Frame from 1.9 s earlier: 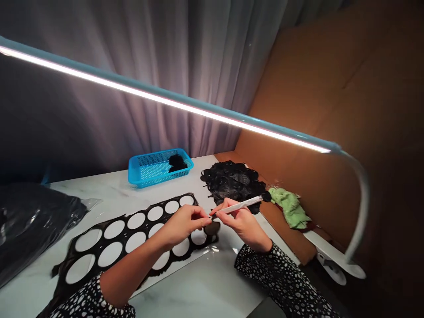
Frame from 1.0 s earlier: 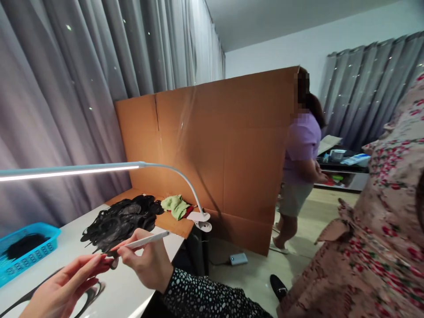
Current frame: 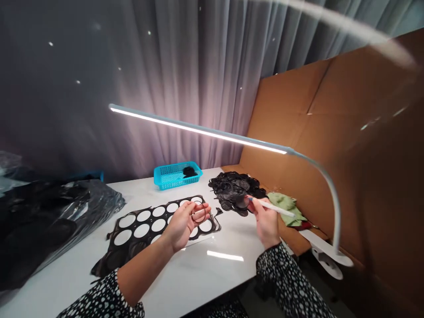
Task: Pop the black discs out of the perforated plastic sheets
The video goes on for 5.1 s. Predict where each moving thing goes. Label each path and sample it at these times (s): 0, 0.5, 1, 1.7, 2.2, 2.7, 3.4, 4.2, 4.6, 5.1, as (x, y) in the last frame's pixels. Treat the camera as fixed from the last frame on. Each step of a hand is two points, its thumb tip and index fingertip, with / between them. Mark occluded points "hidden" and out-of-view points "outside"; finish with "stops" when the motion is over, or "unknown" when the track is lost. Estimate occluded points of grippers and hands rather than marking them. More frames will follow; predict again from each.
white craft knife: (273, 208) (250, 204) (207, 228) (212, 204) (199, 173) (208, 181) (160, 235) (155, 242) (166, 209) (137, 248)
black perforated sheet: (156, 227) (156, 227) (156, 227) (156, 227) (161, 231) (162, 229) (165, 233) (160, 233) (156, 236) (162, 236)
thin black ring: (199, 213) (194, 210) (189, 213) (192, 209) (189, 175) hidden hidden hidden hidden hidden
black disc: hidden hidden hidden hidden (142, 257) (142, 257) (142, 257) (144, 260) (166, 210) hidden
left hand: (197, 202)/(196, 205) (184, 193)/(197, 199) (181, 198)/(196, 204) (172, 203)/(188, 209) (193, 256)/(198, 228) (197, 252)/(200, 229) (136, 293)/(141, 271) (135, 293)/(142, 273) (137, 294)/(143, 272) (117, 306)/(117, 286)
right hand: (253, 198)/(256, 203) (234, 191)/(230, 193) (195, 211)/(192, 211) (195, 200)/(192, 206) (190, 171)/(191, 176) (198, 176)/(200, 180) (139, 248)/(147, 249) (139, 265)/(146, 265) (160, 214)/(161, 218) (120, 269)/(126, 271)

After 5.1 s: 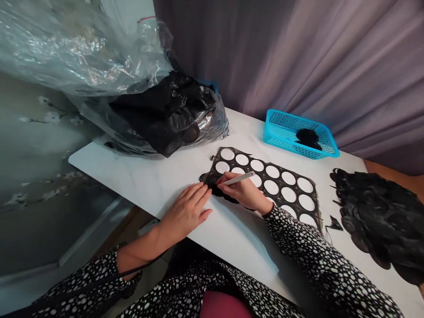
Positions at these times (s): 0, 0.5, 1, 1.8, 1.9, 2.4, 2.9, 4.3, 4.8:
white craft knife: (237, 179) (235, 179) (226, 200) (232, 180) (231, 189) (234, 180) (232, 180) outside (423, 258)
black perforated sheet: (265, 187) (264, 186) (263, 185) (263, 185) (262, 185) (262, 184) (262, 183) (279, 175) (279, 175)
left hand: (211, 208)/(212, 193) (211, 206)/(213, 192) (209, 205)/(212, 192) (207, 200)/(213, 192) (206, 200)/(213, 192) (202, 200)/(212, 191) (201, 200)/(211, 191) (265, 165)/(261, 171) unknown
right hand: (219, 185)/(222, 189) (216, 185)/(220, 190) (215, 193)/(213, 195) (215, 185)/(217, 188) (215, 188)/(215, 192) (216, 185)/(215, 186) (215, 184)/(216, 188) (406, 226)/(397, 229) (381, 220)/(374, 222)

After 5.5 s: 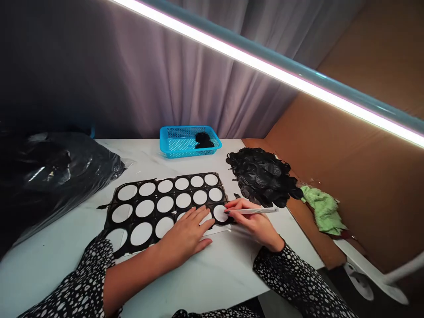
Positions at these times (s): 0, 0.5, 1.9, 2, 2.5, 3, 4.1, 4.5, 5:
white craft knife: (253, 211) (242, 216) (234, 195) (234, 196) (245, 167) (228, 177) (259, 158) (220, 173) (213, 180)
bunch of thin black rings: hidden hidden (214, 195) (214, 195) (212, 187) (211, 179) (228, 152) (212, 171) (200, 185)
left hand: (211, 237)/(217, 221) (210, 241)/(218, 225) (213, 226)/(215, 206) (214, 226)/(215, 206) (214, 227)/(215, 207) (213, 209)/(210, 191) (205, 176)/(206, 139) (199, 204)/(198, 190) (200, 210)/(200, 193)
right hand: (233, 210)/(234, 216) (224, 217)/(230, 224) (218, 199)/(222, 204) (218, 199)/(220, 204) (240, 170)/(237, 172) (213, 181)/(214, 185) (230, 156)/(234, 162) (206, 179)/(210, 182) (200, 186)/(203, 189)

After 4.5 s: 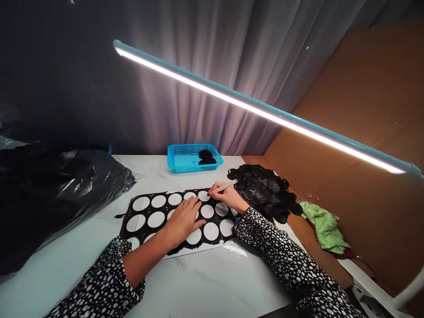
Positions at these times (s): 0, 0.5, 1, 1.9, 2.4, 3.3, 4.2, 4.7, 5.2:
white craft knife: (223, 187) (217, 193) (212, 207) (225, 212) (219, 236) (234, 237) (246, 204) (216, 236) (214, 245)
bunch of thin black rings: (216, 184) (204, 198) (205, 203) (207, 213) (208, 213) (213, 234) (236, 199) (194, 240) (195, 242)
left hand: (203, 217)/(202, 203) (204, 223)/(204, 206) (204, 224)/(203, 207) (204, 241)/(208, 223) (204, 241)/(208, 224) (203, 264)/(211, 245) (200, 265)/(210, 247) (184, 273)/(193, 252) (183, 274)/(192, 254)
right hand: (210, 192)/(214, 195) (205, 199)/(207, 202) (203, 203)/(202, 205) (210, 217)/(213, 221) (208, 223)/(205, 224) (215, 239)/(220, 245) (240, 203)/(239, 206) (198, 242)/(204, 247) (197, 249)/(199, 254)

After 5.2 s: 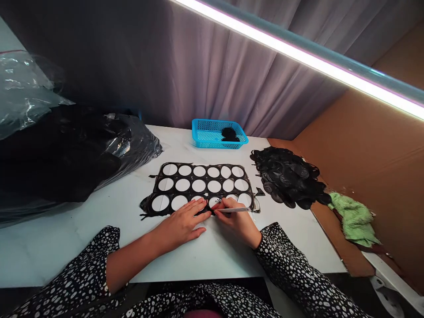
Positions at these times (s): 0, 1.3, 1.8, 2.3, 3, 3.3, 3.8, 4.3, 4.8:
white craft knife: (233, 210) (229, 188) (230, 189) (231, 189) (259, 161) (245, 159) (224, 171) (224, 173) (240, 154)
bunch of thin black rings: (215, 205) (213, 186) (213, 186) (213, 186) (246, 159) (224, 165) (210, 169) (213, 166) (217, 169)
left hand: (203, 227)/(212, 214) (207, 209)/(211, 195) (205, 210)/(210, 195) (205, 210)/(211, 195) (204, 209)/(211, 195) (209, 195)/(212, 181) (209, 195)/(212, 180) (208, 195)/(211, 181) (210, 172)/(212, 153)
right hand: (217, 210)/(219, 214) (214, 189)/(219, 194) (223, 182)/(222, 185) (214, 191)/(219, 195) (247, 161)/(246, 166) (229, 162)/(232, 167) (212, 174)/(215, 177) (223, 167)/(221, 169) (226, 160)/(231, 165)

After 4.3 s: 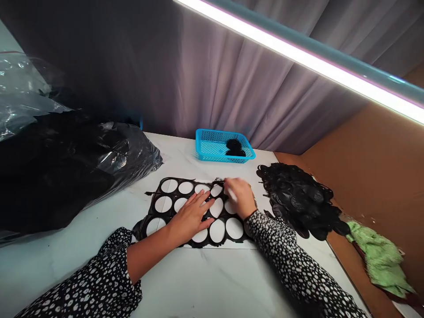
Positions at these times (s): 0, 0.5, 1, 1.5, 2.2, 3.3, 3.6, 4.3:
white craft knife: (231, 193) (253, 179) (246, 184) (243, 212) (240, 196) (244, 188) (216, 183) (214, 197)
bunch of thin black rings: (219, 184) (226, 193) (223, 190) (214, 196) (210, 197) (221, 195) (206, 187) (205, 185)
left hand: (212, 219)/(216, 201) (217, 196)/(220, 172) (224, 195)/(226, 178) (215, 185)/(217, 160) (223, 193)/(207, 149) (215, 214)/(216, 206) (198, 222)/(198, 201) (201, 224)/(200, 202)
right hand: (230, 186)/(228, 188) (237, 185)/(242, 188) (231, 194)/(235, 195) (230, 240)/(236, 236) (233, 206)/(235, 206) (232, 186)/(236, 190) (208, 183)/(213, 186) (201, 198)/(202, 200)

